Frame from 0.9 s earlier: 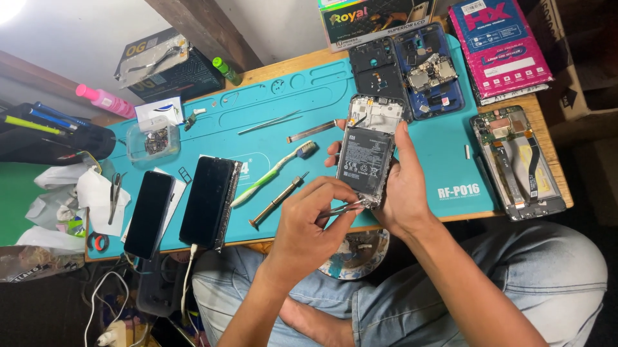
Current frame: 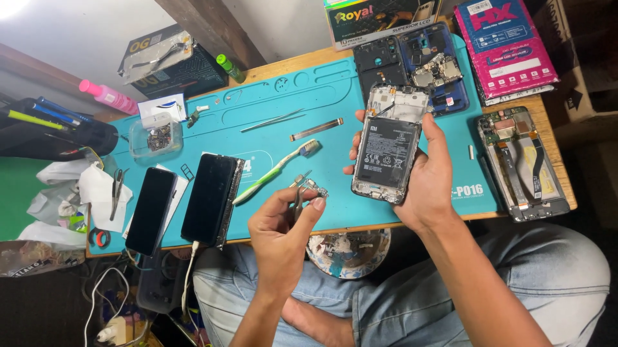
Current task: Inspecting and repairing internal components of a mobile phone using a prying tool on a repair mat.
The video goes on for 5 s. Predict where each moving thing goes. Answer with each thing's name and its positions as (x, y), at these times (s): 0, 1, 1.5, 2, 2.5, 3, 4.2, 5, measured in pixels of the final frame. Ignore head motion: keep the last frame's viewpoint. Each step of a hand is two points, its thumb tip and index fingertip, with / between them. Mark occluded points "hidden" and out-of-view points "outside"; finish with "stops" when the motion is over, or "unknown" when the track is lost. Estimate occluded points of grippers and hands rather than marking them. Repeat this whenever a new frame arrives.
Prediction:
opened phone frame with battery: (390, 145) (440, 139) (419, 172) (407, 172) (426, 171) (433, 167) (413, 160) (405, 141)
curved metal tweezers: (296, 204) (290, 208) (293, 208) (292, 209) (286, 211) (276, 224) (264, 239) (276, 232)
small charging circuit board: (317, 190) (313, 191) (316, 192) (318, 195) (311, 203) (305, 216) (294, 231) (300, 220)
left hand: (320, 202)/(316, 195) (310, 204)/(308, 192) (311, 204)/(309, 189) (310, 205)/(312, 197) (302, 212)/(306, 202) (294, 221)/(297, 216) (283, 235)/(286, 223) (283, 229)/(287, 223)
right hand: (425, 115)/(359, 114) (445, 132)/(438, 117) (424, 160)/(412, 130) (412, 169)/(408, 141) (417, 164)/(414, 142) (416, 174)/(420, 142) (394, 183)/(405, 156) (380, 179)/(381, 151)

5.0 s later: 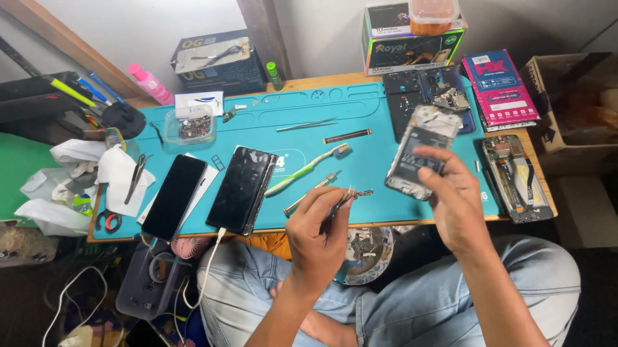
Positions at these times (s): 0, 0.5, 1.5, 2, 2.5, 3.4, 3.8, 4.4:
opened phone frame with battery: (423, 152) (393, 168) (393, 168) (393, 168) (393, 168) (435, 154) (433, 157) (431, 159)
curved metal tweezers: (339, 203) (346, 194) (326, 201) (322, 208) (325, 209) (262, 168) (238, 125) (305, 139)
small charging circuit board: (363, 193) (370, 186) (370, 211) (367, 212) (369, 209) (284, 155) (258, 129) (256, 129)
left hand: (347, 200)/(349, 195) (353, 190)/(357, 184) (345, 209)/(347, 200) (347, 216)/(347, 198) (351, 215)/(347, 197) (280, 165)/(282, 153) (244, 129)/(249, 120) (294, 154)/(302, 143)
right hand: (422, 170)/(420, 149) (383, 186)/(381, 185) (379, 201)/(371, 190) (375, 202)/(370, 196) (375, 200)/(371, 191) (442, 151)/(474, 123) (439, 153)/(468, 121) (443, 155)/(449, 137)

